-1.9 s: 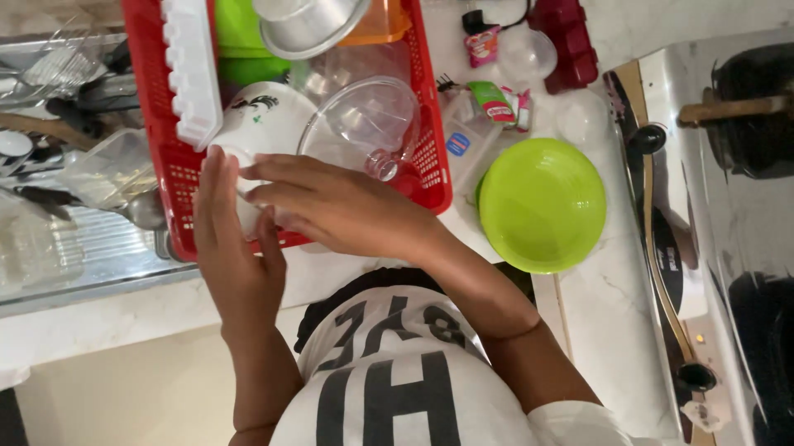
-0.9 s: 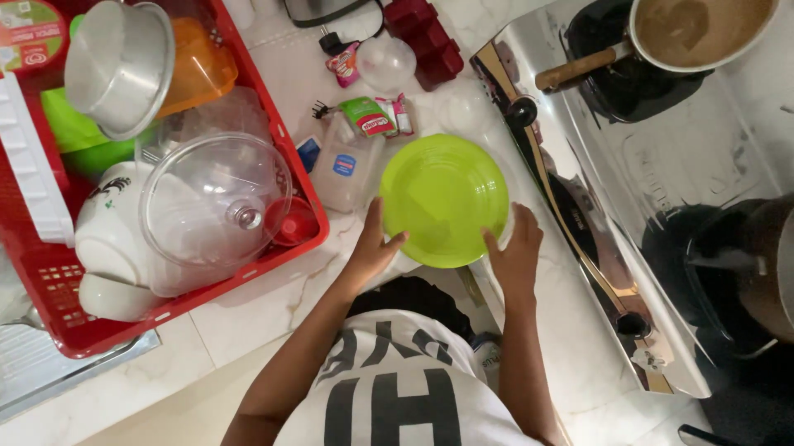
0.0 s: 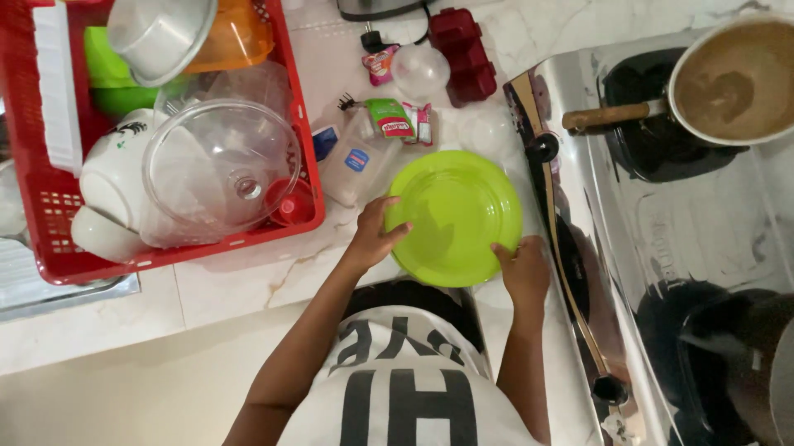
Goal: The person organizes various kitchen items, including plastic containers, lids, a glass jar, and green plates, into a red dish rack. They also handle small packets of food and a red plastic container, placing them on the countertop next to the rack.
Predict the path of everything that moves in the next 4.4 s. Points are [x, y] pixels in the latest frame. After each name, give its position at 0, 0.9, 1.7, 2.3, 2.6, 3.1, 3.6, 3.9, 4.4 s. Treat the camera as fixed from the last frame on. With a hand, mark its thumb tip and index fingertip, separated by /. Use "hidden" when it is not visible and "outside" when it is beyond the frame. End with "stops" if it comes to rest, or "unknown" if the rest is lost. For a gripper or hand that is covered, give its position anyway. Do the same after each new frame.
round lime green plate: [453, 218] [504, 205] [304, 82] [136, 16] [111, 10] [116, 19] [116, 23] [111, 23] [108, 19]
left hand: [412, 230]/[398, 199] [304, 287]/[307, 251] [132, 213]/[130, 197] [90, 212]/[51, 181] [100, 203]/[39, 172] [107, 203]/[55, 170] stops
right hand: [494, 246]/[520, 248] [494, 279]/[511, 262] [312, 193]/[323, 175] [237, 86]/[125, 83] [173, 74]/[102, 65] [162, 69]/[103, 59] [147, 66]/[94, 55] [162, 72]/[80, 51] [159, 87]/[61, 42]

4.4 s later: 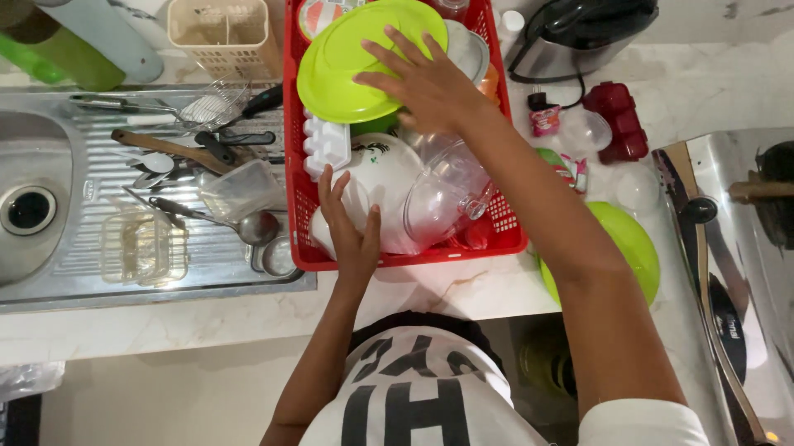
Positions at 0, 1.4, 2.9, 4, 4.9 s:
round lime green plate: [372, 59] [335, 108] stops
deep round lime green plate: [620, 248] [595, 270] [659, 188] [374, 149] [393, 82]
left hand: [376, 208]/[349, 176] [526, 306]/[547, 295] [511, 293]/[476, 250] [308, 179]/[288, 152] [306, 194]/[276, 161]
right hand: [412, 116]/[362, 75] [565, 329]/[563, 306] [685, 279]/[683, 258] [428, 189]/[435, 175] [448, 95]/[454, 74]

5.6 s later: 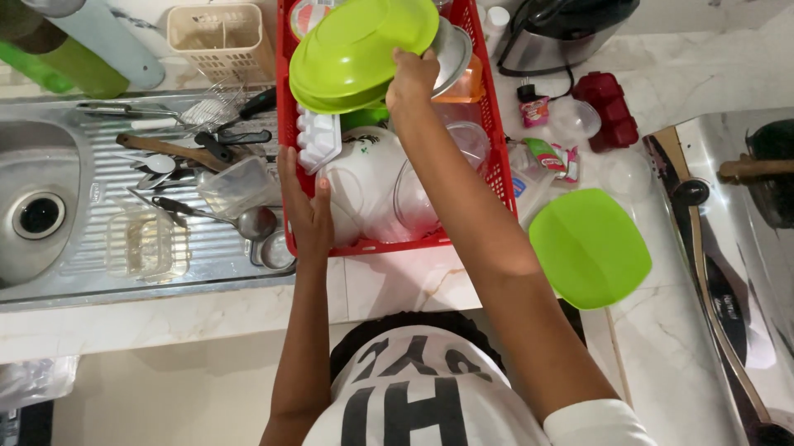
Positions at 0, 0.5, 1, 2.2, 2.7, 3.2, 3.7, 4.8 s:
round lime green plate: [335, 104] [335, 104] [335, 104] [335, 104] [335, 104] [335, 104] [335, 104] [320, 18]
deep round lime green plate: [365, 47] [345, 50] [348, 53] [360, 65] [360, 65] [360, 65] [360, 65] [300, 11]
square green plate: [589, 248] [589, 248] [589, 248] [582, 250] [593, 243] [627, 262] [678, 136] [513, 82]
left hand: [325, 180]/[293, 151] [322, 179]/[292, 152] [328, 178]/[298, 152] [553, 301]/[580, 267] [539, 288]/[558, 256] [595, 293]/[615, 275] [433, 206]/[422, 187] [295, 46]/outside
right hand: [400, 52]/[410, 40] [377, 68]/[387, 20] [376, 65]/[389, 21] [554, 322]/[578, 275] [607, 295]/[597, 274] [633, 316]/[624, 314] [720, 223]/[727, 193] [586, 119]/[585, 104]

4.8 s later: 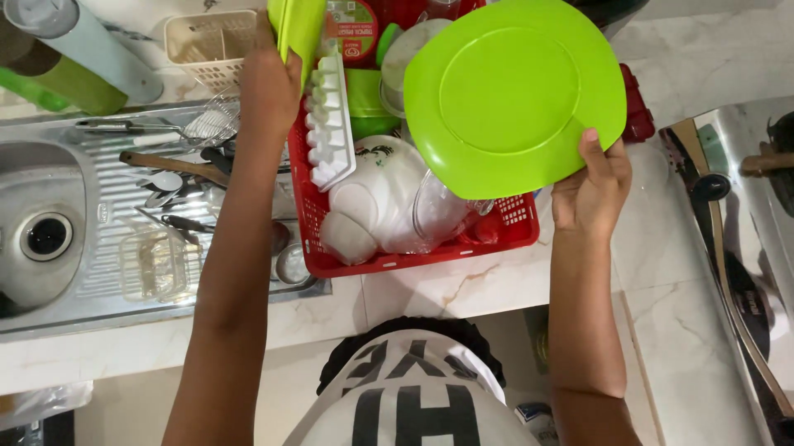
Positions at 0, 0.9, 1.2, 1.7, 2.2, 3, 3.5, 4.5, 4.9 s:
round lime green plate: [310, 31] [348, 49] [371, 49] [390, 83] [389, 86] [391, 96] [417, 94] stops
deep round lime green plate: [288, 25] [321, 43] [337, 41] [354, 54] [360, 60] [363, 66] [379, 67] stops
square green plate: [514, 97] [488, 87] [426, 61] [436, 56] [428, 57] [446, 63] stops
left hand: [285, 60]/[259, 13] [350, 88]/[305, 39] [375, 94]/[331, 40] [396, 103]/[371, 49] [423, 120]/[370, 55] [403, 145]/[374, 65] [462, 163]/[434, 124] [562, 253]/[569, 221] [541, 255]/[542, 225]
right hand: [593, 135]/[592, 117] [560, 110]/[564, 97] [472, 49]/[474, 35] [455, 57]/[453, 48] [440, 36]/[451, 47] [594, 122]/[568, 139] [623, 209]/[601, 220] [632, 214]/[624, 223] [605, 219]/[605, 221]

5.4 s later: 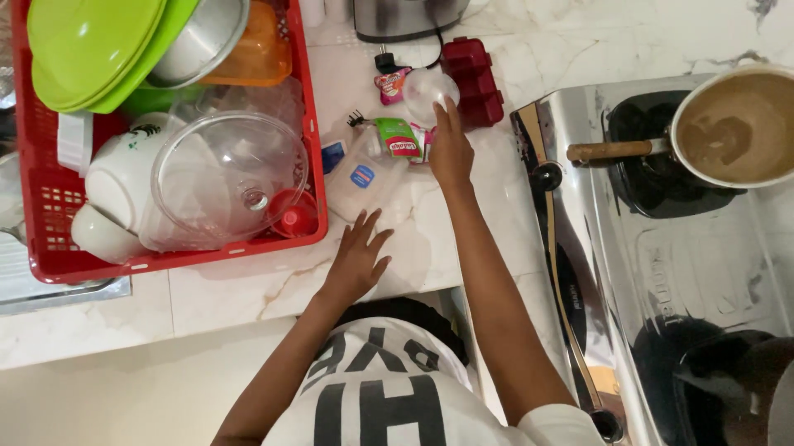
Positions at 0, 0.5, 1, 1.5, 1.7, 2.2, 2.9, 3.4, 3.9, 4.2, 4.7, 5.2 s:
small translucent plastic cup: [431, 94] [436, 160] [431, 221] [433, 219] [433, 219] [433, 219] [434, 155] [345, 64] [336, 50] stops
small clear plastic cup: [493, 159] [493, 159] [493, 159] [498, 165] [453, 213] [440, 217] [434, 153] [345, 63] [335, 49] stops
dark red compartment container: [473, 82] [473, 82] [473, 82] [473, 82] [473, 82] [473, 82] [473, 82] [473, 82] [470, 84] [470, 89] [450, 221] [426, 241]
left hand: [389, 260]/[390, 232] [412, 243]/[388, 194] [426, 246]/[417, 195] [411, 247]/[402, 198] [405, 242]/[397, 204] [393, 231]/[398, 200] [392, 220]/[378, 184] [376, 223]/[372, 194] [377, 225]/[379, 198] [388, 226]/[386, 200] [383, 229]/[384, 202] [388, 250]/[392, 222]
right hand: [439, 138]/[436, 106] [430, 199]/[432, 194] [422, 259]/[432, 229] [487, 185]/[485, 181] [473, 207]/[467, 204] [439, 253]/[428, 234] [454, 170]/[466, 156] [360, 74]/[370, 76] [455, 119]/[471, 110] [456, 134]/[463, 131] [479, 258]/[477, 254] [467, 263]/[453, 258]

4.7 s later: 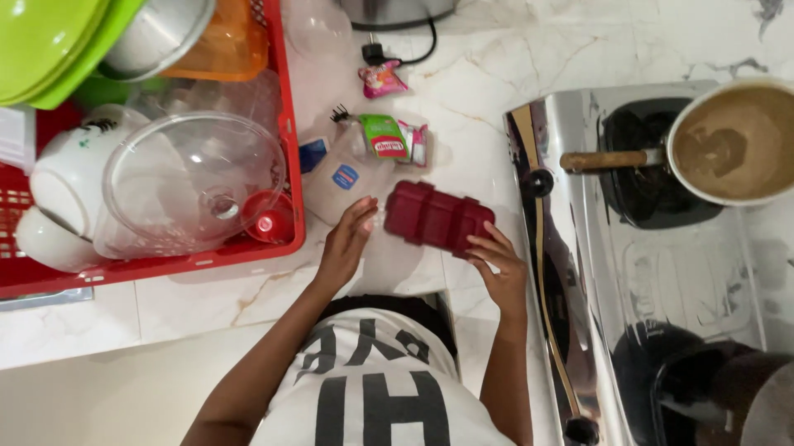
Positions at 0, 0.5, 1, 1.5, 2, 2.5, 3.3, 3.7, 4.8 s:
dark red compartment container: [438, 219] [412, 239] [407, 236] [407, 238] [421, 236] [421, 235] [406, 234] [407, 241] [422, 228]
pink and white sachet: [414, 142] [414, 142] [409, 139] [422, 177] [379, 238] stops
small pink snack packet: [382, 79] [382, 79] [382, 79] [382, 79] [382, 79] [382, 79] [382, 79] [384, 86] [419, 231]
left hand: [368, 226]/[369, 198] [374, 247]/[379, 218] [386, 263]/[373, 225] [381, 266]/[365, 208] [370, 247]/[376, 223] [372, 238]/[371, 236] [370, 246]/[371, 220] [363, 244]/[368, 221] [408, 276]/[408, 225]
right hand: [467, 257]/[466, 252] [456, 261]/[441, 255] [408, 166]/[408, 119] [415, 199]/[439, 167] [388, 250]/[382, 229] [392, 248]/[386, 235] [405, 102]/[394, 67] [398, 89]/[386, 75] [405, 249]/[425, 221]

